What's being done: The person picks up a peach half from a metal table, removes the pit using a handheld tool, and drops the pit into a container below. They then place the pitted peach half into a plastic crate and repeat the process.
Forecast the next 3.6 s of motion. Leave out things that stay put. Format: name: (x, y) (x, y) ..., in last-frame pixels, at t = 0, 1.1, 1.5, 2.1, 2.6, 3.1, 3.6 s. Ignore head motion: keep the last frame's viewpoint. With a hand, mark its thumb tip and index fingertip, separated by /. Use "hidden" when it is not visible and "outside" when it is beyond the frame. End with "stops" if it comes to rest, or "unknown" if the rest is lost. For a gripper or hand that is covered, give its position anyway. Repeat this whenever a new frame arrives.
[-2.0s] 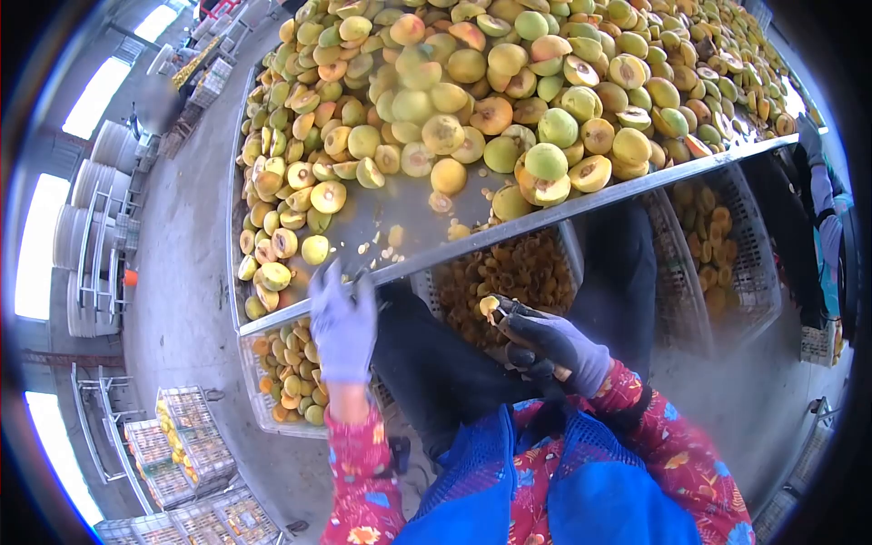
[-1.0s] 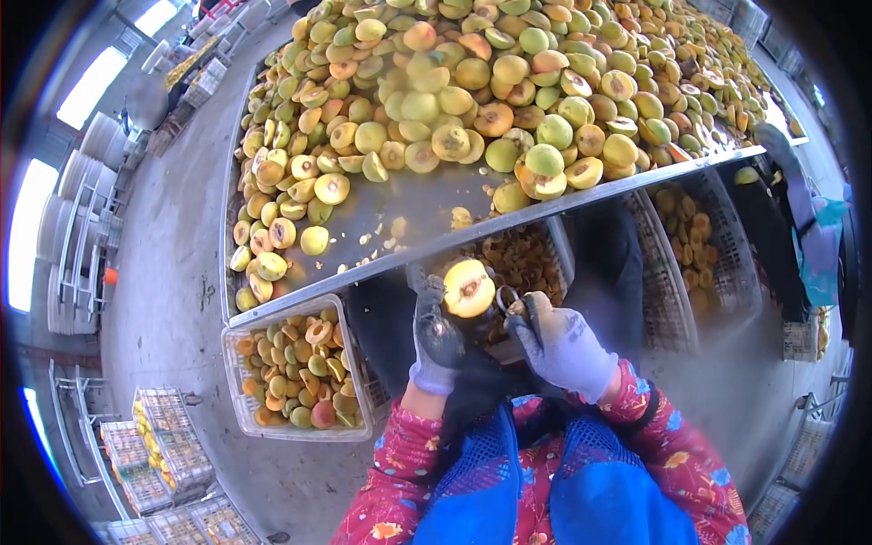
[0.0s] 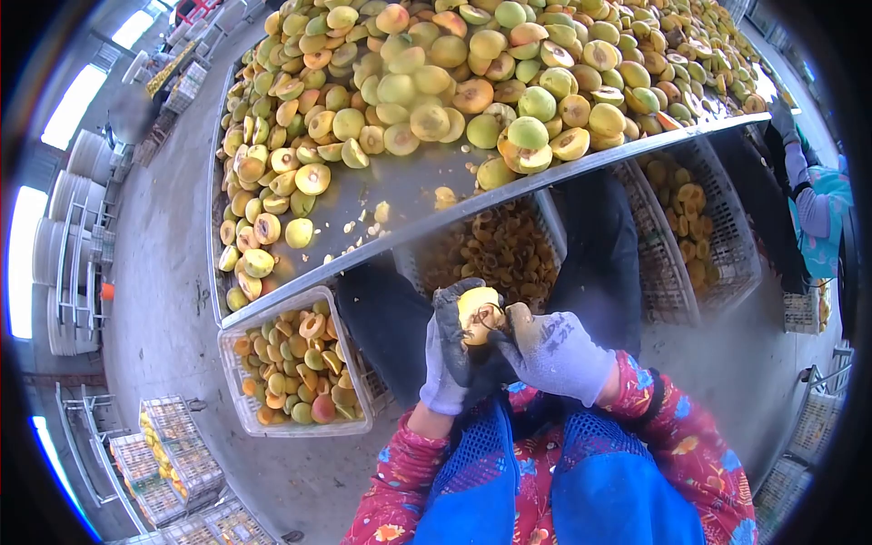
metal loop pitting tool: (501, 324) (517, 336) (495, 288) (525, 150) (436, 0) (400, 85) (426, 154)
yellow peach half: (478, 312) (496, 304) (468, 263) hidden hidden hidden hidden
left hand: (461, 302)/(479, 286) (493, 305)/(500, 286) (459, 261)/(456, 253) (331, 118)/(309, 101) (427, 31)/(418, 18) (381, 123)/(374, 104) (337, 176)/(360, 162)
right hand: (498, 343)/(522, 331) (513, 315)/(519, 349) (492, 267)/(496, 299) (522, 166)/(536, 149) (442, 9)/(447, 3) (413, 94)/(410, 80) (419, 177)/(419, 138)

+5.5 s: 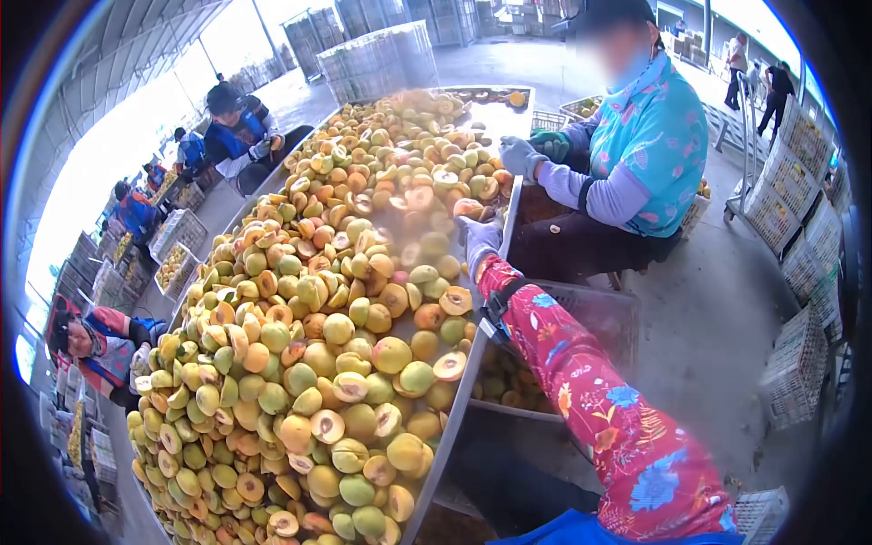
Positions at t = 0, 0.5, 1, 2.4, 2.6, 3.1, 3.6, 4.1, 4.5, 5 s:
metal loop pitting tool: hidden hidden (546, 380) outside outside outside outside outside outside outside

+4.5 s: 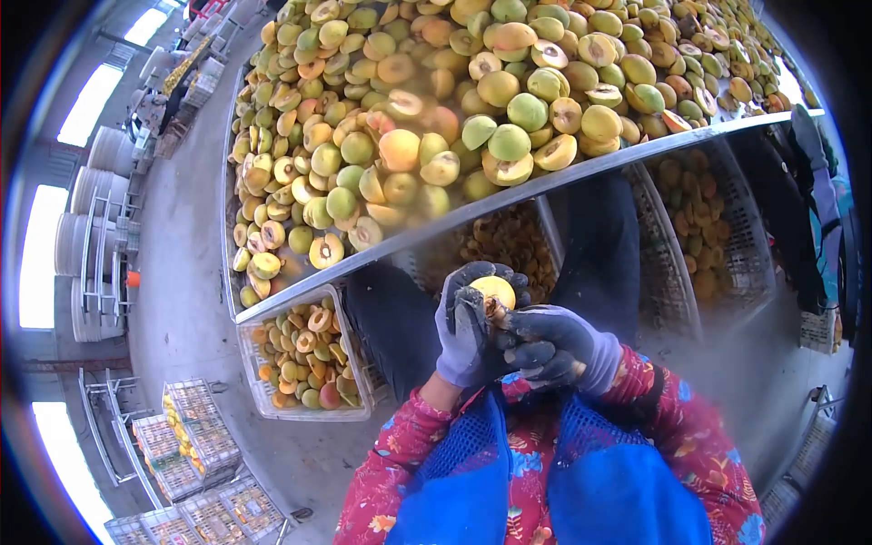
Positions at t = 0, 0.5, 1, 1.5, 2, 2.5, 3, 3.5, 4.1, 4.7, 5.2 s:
metal loop pitting tool: (504, 320) (485, 332) (462, 286) (455, 283) (414, 290) (433, 320) (456, 296) (439, 315) (447, 322) (449, 328) (463, 331)
yellow peach half: (492, 294) (470, 308) (404, 287) hidden hidden hidden hidden hidden hidden hidden hidden
yellow peach half: (326, 251) (326, 251) (326, 251) (330, 243) (399, 282) (426, 298) (427, 293) (420, 299) (428, 312) (426, 305) (446, 313)
left hand: (475, 293)/(491, 269) (455, 306)/(475, 282) (367, 275)/(397, 262) (338, 244)/(315, 233) (361, 268)/(398, 254) (394, 295)/(417, 285) (396, 285)/(419, 272) (400, 300)/(412, 273) (409, 299)/(433, 286) (412, 316)/(421, 288) (429, 299)/(443, 294)
right hand: (511, 317)/(512, 341) (493, 324)/(492, 350) (477, 282)/(473, 311) (456, 286)/(449, 306) (424, 315)/(442, 296) (427, 336)/(440, 347) (450, 316)/(462, 310) (432, 341)/(450, 335) (446, 348)/(456, 338) (441, 339)/(442, 347) (447, 341)/(456, 356)

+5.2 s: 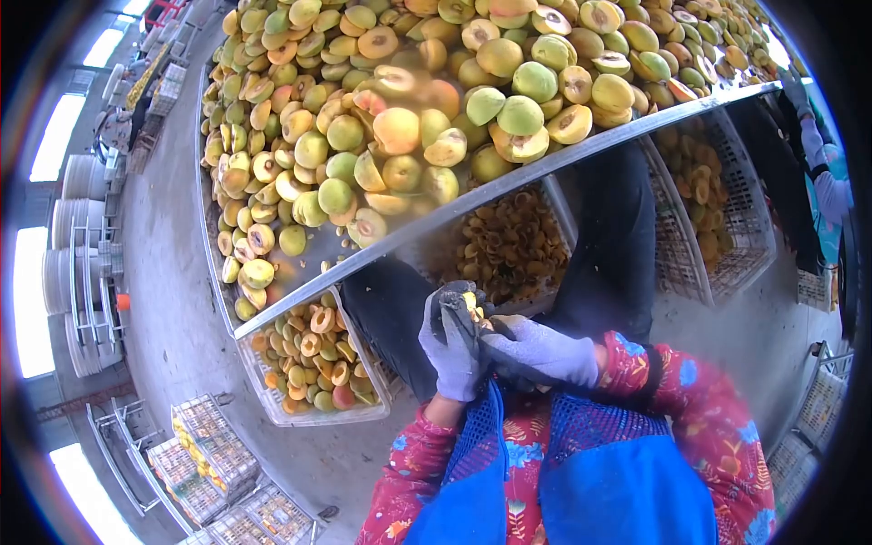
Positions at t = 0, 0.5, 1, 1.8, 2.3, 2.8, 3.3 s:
metal loop pitting tool: (496, 327) (503, 331) (515, 325) (535, 315) (443, 303) (462, 283) (450, 266)
yellow peach half: (473, 308) (484, 310) (496, 291) (516, 281) (403, 294) hidden hidden
left hand: (454, 296)/(466, 287) (460, 292)/(477, 290) (477, 278)/(492, 278) (495, 278)/(511, 268) (359, 289)/(387, 273) (363, 227)/(334, 223) (374, 230)/(350, 219)
right hand: (482, 341)/(489, 353) (488, 344)/(498, 363) (503, 321)/(509, 342) (519, 299)/(514, 315) (455, 302)/(470, 338) (468, 280)/(466, 308) (460, 286)/(464, 279)

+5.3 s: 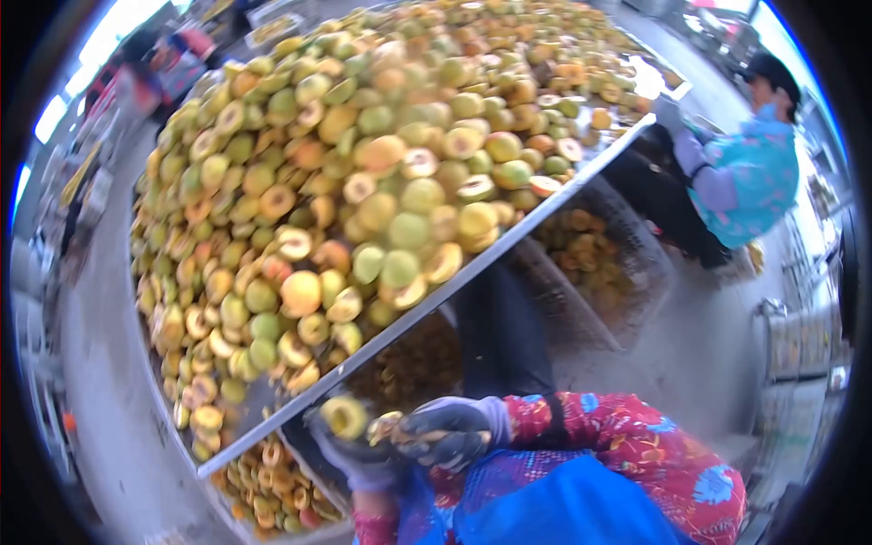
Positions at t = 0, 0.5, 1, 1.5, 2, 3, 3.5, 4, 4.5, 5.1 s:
metal loop pitting tool: (402, 432) (409, 410) (378, 399) (377, 420) (382, 429) (409, 437) (394, 407) (384, 398) (361, 421) (387, 452)
yellow peach half: hidden (297, 345) (315, 388) (362, 414) (363, 414) (380, 413) (269, 474) hidden hidden hidden
orange peach half: hidden hidden hidden (297, 377) (297, 377) (297, 377) (297, 377) (298, 363) (339, 423) (355, 429)
left hand: (324, 425)/(335, 407) (308, 355)/(274, 340) (317, 401)/(304, 376) (344, 416)/(352, 397) (350, 418)/(347, 403) (398, 424)/(375, 401) (277, 474)/(266, 477) (302, 364)/(286, 358) (326, 420)/(338, 400) (350, 427)/(350, 413)
right hand: (404, 421)/(421, 446) (409, 419)/(407, 431) (390, 418)/(396, 408) (386, 436)/(398, 422) (375, 436)/(400, 455) (393, 421)/(396, 444) (392, 393)/(396, 421) (385, 409)/(398, 419) (374, 445)/(382, 427) (373, 439)/(395, 466)

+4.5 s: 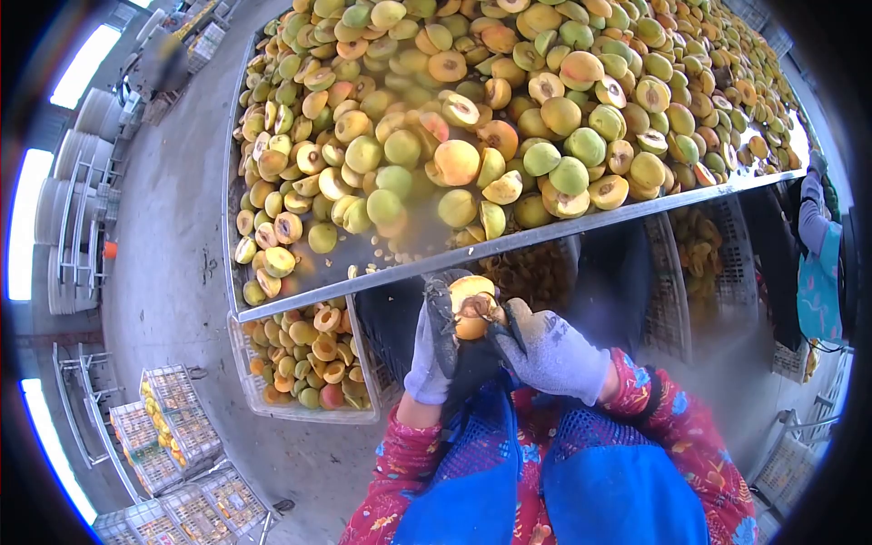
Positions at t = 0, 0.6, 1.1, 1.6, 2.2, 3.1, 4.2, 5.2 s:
metal loop pitting tool: (492, 312) (509, 356) (516, 358) (515, 325) (495, 349) (518, 403) (513, 338) (537, 409)
orange peach half: (471, 305) (487, 318) (451, 328) hidden hidden hidden hidden hidden
yellow-green peach half: hidden (350, 217) (350, 217) (346, 207) (467, 340) (506, 365) hidden hidden
orange peach half: hidden hidden hidden hidden (398, 231) (398, 231) (437, 284) (513, 381)
left hand: (448, 297)/(466, 281) (471, 315)/(474, 299) (438, 326)/(433, 306) (402, 210)/(364, 192) (450, 339)/(462, 309) (522, 388)/(508, 353) (439, 287)/(432, 255) (512, 381)/(512, 356)
right hand: (495, 344)/(510, 327) (503, 336)/(509, 375) (521, 325)/(522, 364) (523, 316)/(520, 348) (499, 377)/(517, 357) (515, 385)/(516, 414) (516, 361)/(519, 355) (534, 386)/(531, 414)

